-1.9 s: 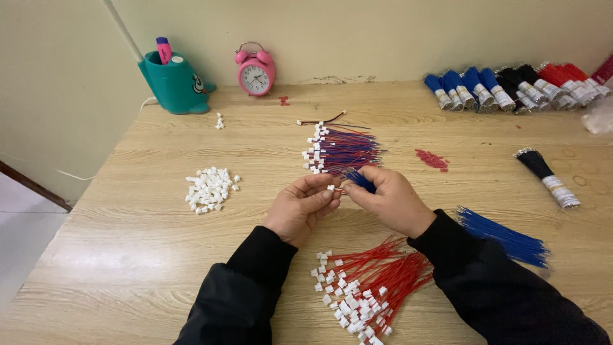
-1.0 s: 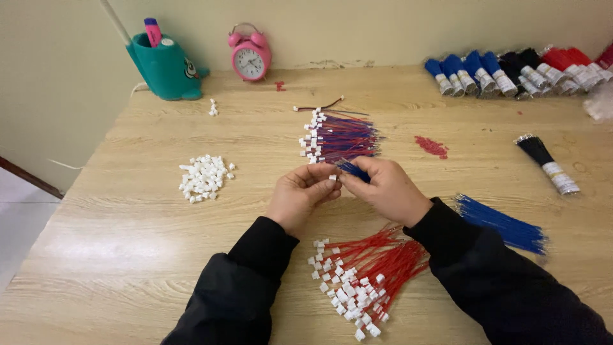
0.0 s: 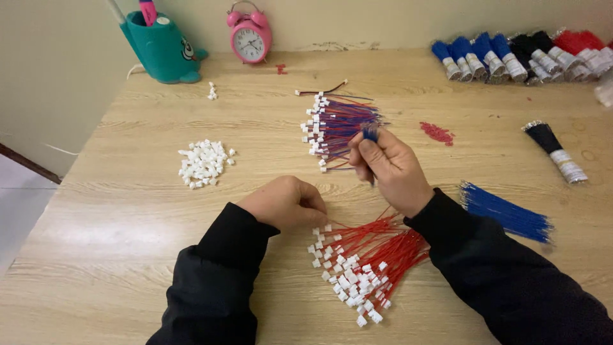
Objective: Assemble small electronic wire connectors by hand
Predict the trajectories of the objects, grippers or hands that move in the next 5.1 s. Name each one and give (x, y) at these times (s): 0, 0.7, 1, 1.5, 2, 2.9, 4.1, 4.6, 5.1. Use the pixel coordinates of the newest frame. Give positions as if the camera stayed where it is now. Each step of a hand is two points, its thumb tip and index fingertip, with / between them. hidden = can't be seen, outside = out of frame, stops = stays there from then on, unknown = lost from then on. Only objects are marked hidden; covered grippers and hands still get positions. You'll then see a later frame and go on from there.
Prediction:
small bunch of blue wires: (370, 137) (345, 178) (363, 146) (357, 146) (350, 161) (366, 151) (355, 160) (453, 77) (442, 74)
red wire with white connector: (347, 226) (324, 181) (324, 174) (347, 179) (336, 171) (344, 170) (339, 169) (356, 160) (363, 161)
red wire with white connector: hidden hidden hidden hidden hidden hidden hidden (371, 178) (366, 161)
left hand: (324, 220)/(325, 215) (304, 155)/(308, 146) (288, 155)/(294, 144) (315, 165)/(321, 152) (330, 165)/(332, 159) (327, 168)/(329, 157) (330, 170)/(328, 155) (329, 149)/(327, 136) (409, 188)/(405, 185)
right hand: (364, 141)/(353, 145) (341, 184)/(339, 189) (360, 155)/(356, 161) (357, 152)/(352, 160) (343, 162)/(340, 168) (350, 157)/(349, 153) (344, 169)/(347, 167) (434, 74)/(419, 92) (442, 74)/(426, 93)

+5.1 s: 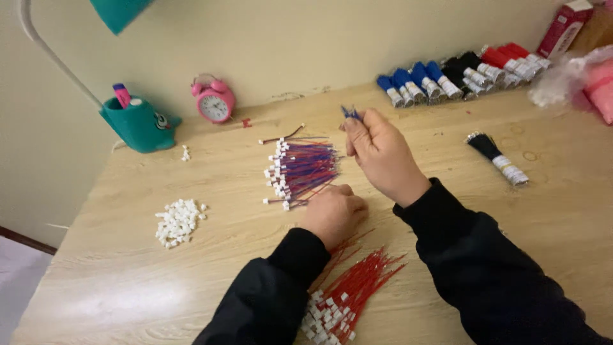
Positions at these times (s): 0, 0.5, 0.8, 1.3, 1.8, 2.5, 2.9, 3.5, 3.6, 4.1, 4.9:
small bunch of blue wires: (352, 116) (319, 146) (304, 173) (315, 175) (319, 176) (317, 177) (316, 179) (312, 184) (311, 185) (320, 157) (296, 186)
red wire with white connector: (316, 195) (300, 178) (321, 207) (322, 217) (319, 217) (307, 198) (328, 212) (302, 198) (302, 199) (307, 191) hidden
left hand: (365, 212)/(363, 209) (269, 161)/(279, 150) (290, 181)/(296, 175) (288, 183)/(296, 183) (290, 186)/(295, 183) (282, 182)/(291, 184) (282, 184)/(291, 184) (286, 185)/(293, 187) (289, 186)/(295, 188) (281, 182)/(278, 180) (282, 219)/(284, 208)
right hand: (351, 116)/(346, 132) (319, 150)/(313, 159) (305, 173)/(303, 183) (301, 186)/(300, 184) (301, 186)/(300, 181) (305, 190)/(303, 186) (302, 191)/(303, 188) (297, 193)/(303, 193) (298, 196)/(304, 194) (305, 154)/(303, 158) (299, 191)/(298, 199)

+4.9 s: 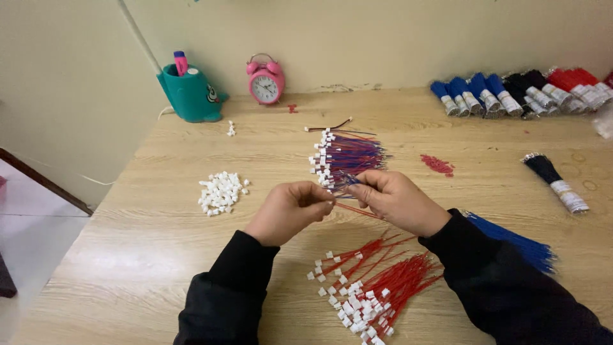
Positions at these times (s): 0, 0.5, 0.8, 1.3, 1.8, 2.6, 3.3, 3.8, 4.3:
small bunch of blue wires: (351, 179) (359, 184) (360, 179) (366, 180) (368, 181) (379, 154) (409, 161) (341, 186) (349, 182)
red wire with white connector: hidden hidden hidden hidden hidden hidden (364, 255) (366, 235) (360, 212)
left hand: (331, 209)/(332, 199) (343, 193)/(342, 188) (341, 191)/(340, 187) (336, 190)/(339, 182) (338, 191)/(342, 183) (338, 200)/(336, 173) (336, 257)/(335, 248) (337, 230)/(343, 220) (339, 190)/(338, 183)
right hand: (354, 184)/(350, 192) (353, 187)/(351, 192) (354, 184)/(350, 187) (354, 187)/(352, 185) (354, 186)/(355, 185) (371, 156)/(366, 174) (404, 165)/(396, 165) (340, 193)/(340, 199) (352, 189)/(351, 196)

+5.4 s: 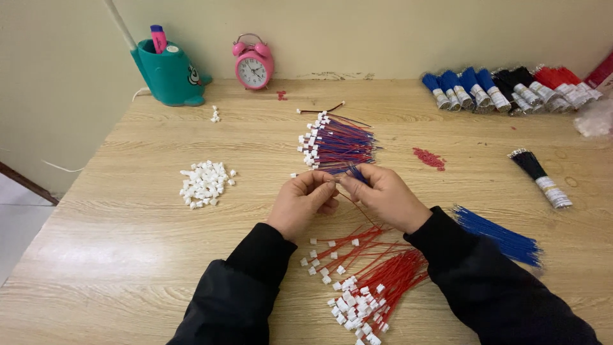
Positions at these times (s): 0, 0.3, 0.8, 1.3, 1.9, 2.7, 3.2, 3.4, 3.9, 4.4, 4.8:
small bunch of blue wires: (357, 174) (364, 177) (362, 178) (361, 179) (370, 156) (356, 186) (355, 173) (349, 187) (343, 188) (358, 178) (360, 180)
red wire with white connector: (358, 207) (346, 193) (340, 187) (341, 188) (361, 203) (340, 174) (340, 184) (340, 184) hidden hidden hidden
red wire with white connector: hidden hidden hidden hidden (346, 237) (346, 237) (350, 242) (350, 237) (361, 213) (345, 196) (339, 192)
left hand: (333, 185)/(334, 181) (328, 183)/(331, 176) (327, 185)/(330, 177) (328, 187)/(330, 180) (330, 188)/(333, 181) (317, 183)/(315, 169) (326, 247)/(327, 239) (328, 235)/(324, 229) (332, 193)/(332, 187) (331, 188)/(333, 184) (327, 185)/(333, 183)
right hand: (344, 177)/(345, 185) (346, 183)/(344, 181) (345, 186)/(345, 183) (347, 188)/(346, 186) (361, 160)/(360, 170) (352, 196)/(353, 209) (357, 178)/(352, 185) (352, 194)/(347, 198) (346, 198)/(347, 200) (344, 187)/(344, 186) (345, 189)/(345, 187)

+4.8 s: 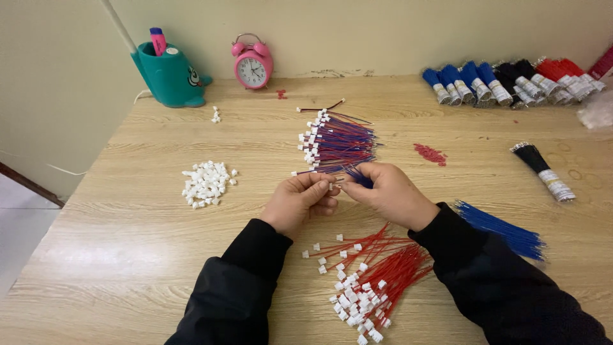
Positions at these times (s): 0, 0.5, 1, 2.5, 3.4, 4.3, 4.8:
red wire with white connector: hidden hidden hidden (367, 216) (349, 197) (343, 188) (342, 191)
left hand: (328, 183)/(334, 180) (327, 182)/(333, 179) (330, 183)/(334, 180) (333, 212)/(339, 198) (335, 188)/(338, 183) (331, 186)/(332, 173) (332, 186)/(331, 174)
right hand: (345, 186)/(346, 184) (343, 183)/(342, 187) (344, 185)/(342, 185) (357, 182)/(356, 189) (348, 184)/(345, 184) (348, 185)/(344, 186) (341, 185)/(346, 192)

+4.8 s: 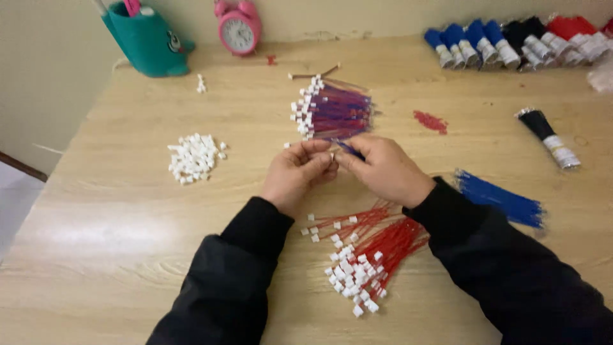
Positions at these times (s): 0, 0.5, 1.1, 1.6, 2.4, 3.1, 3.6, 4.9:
small bunch of blue wires: (351, 150) (342, 142) (343, 172) (338, 163) (358, 152) (356, 154) (354, 158) (355, 153)
red wire with white connector: hidden (339, 217) (336, 216) (341, 182) (336, 168) (333, 165) stops
red wire with white connector: hidden hidden (335, 214) (335, 214) (335, 214) (335, 214) (335, 214) (347, 204)
left hand: (327, 157)/(326, 145) (318, 210)/(323, 192) (316, 213)/(310, 203) (323, 181)/(326, 168) (320, 166)/(324, 156) (322, 165)/(328, 153) (325, 164)/(327, 152) (309, 192)/(313, 187)
right hand: (337, 156)/(343, 162) (340, 148)/(340, 158) (348, 185)/(347, 193) (341, 171)/(339, 172) (344, 161)/(342, 159) (340, 164)/(339, 159) (340, 168)/(343, 163) (337, 160)/(335, 160)

